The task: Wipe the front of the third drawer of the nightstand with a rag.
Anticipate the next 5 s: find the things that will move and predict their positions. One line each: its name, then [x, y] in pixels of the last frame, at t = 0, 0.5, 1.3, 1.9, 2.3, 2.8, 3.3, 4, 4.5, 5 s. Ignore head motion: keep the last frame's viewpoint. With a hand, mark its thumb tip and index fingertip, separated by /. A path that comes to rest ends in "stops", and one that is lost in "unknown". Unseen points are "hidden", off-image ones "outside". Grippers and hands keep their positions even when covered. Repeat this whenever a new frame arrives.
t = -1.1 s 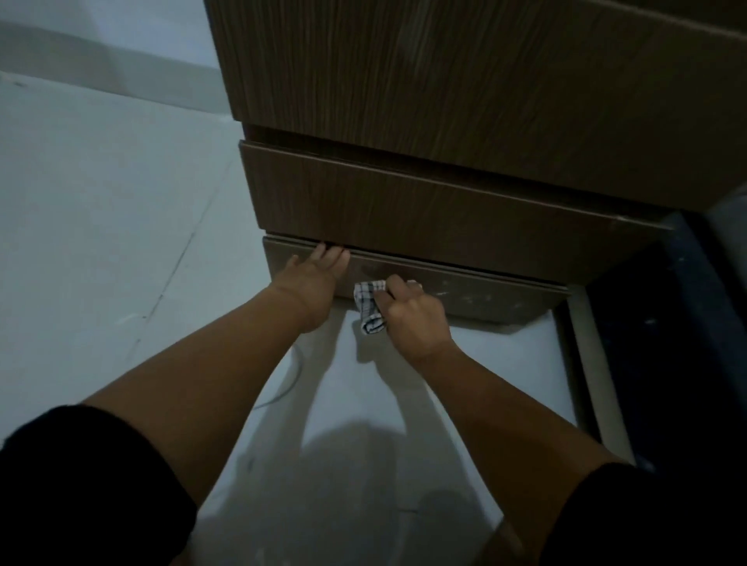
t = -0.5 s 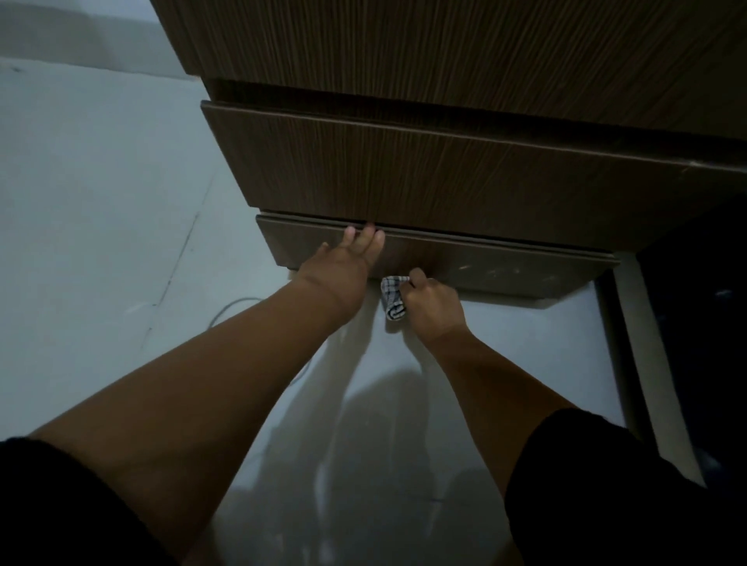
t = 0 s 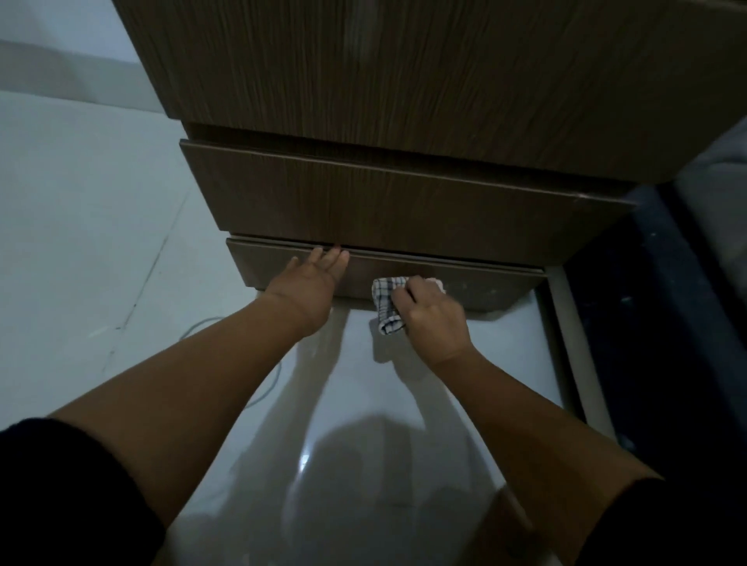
checkered rag: [392, 301] [398, 306] [444, 291] [426, 317] [460, 310] [453, 313] [468, 314] [477, 317] [460, 336] [459, 287]
left hand: [316, 293]/[347, 243] [348, 291]/[381, 246] [374, 297]/[408, 249] [386, 296]/[413, 252] [391, 299]/[421, 249] [423, 293]/[445, 252] [418, 296]/[443, 253] [437, 299]/[460, 253] [437, 309]/[459, 256] [450, 256]/[453, 284]
right hand: [410, 330]/[403, 309] [412, 346]/[413, 320] [459, 306]/[456, 306] [427, 328]/[432, 308] [474, 349]/[475, 328] [457, 328]/[459, 304] [483, 366]/[484, 330] [481, 330]/[484, 305] [474, 336]/[467, 323] [485, 326]/[480, 299]

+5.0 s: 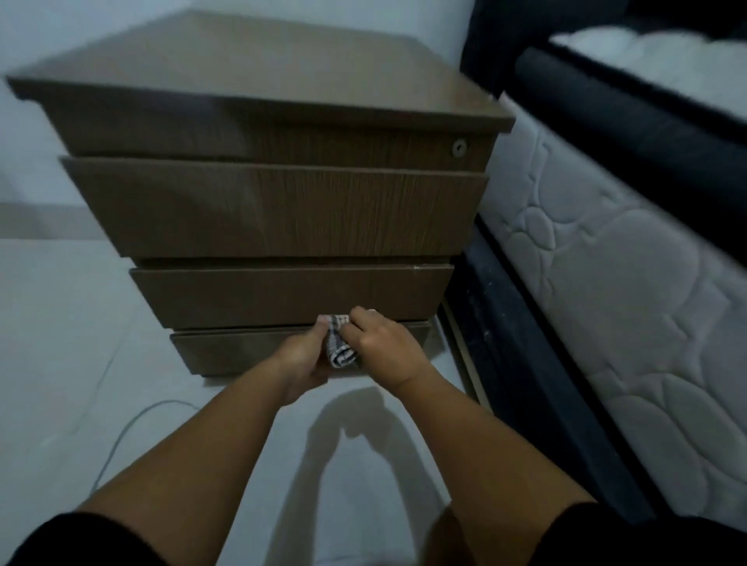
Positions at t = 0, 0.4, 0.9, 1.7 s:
checkered rag: [341, 340] [282, 268] [138, 13] [130, 48]
left hand: [328, 319]/[341, 339] [264, 262]/[290, 260] outside outside
right hand: [364, 365]/[354, 345] [284, 300]/[276, 250] [166, 0]/outside outside/[183, 16]

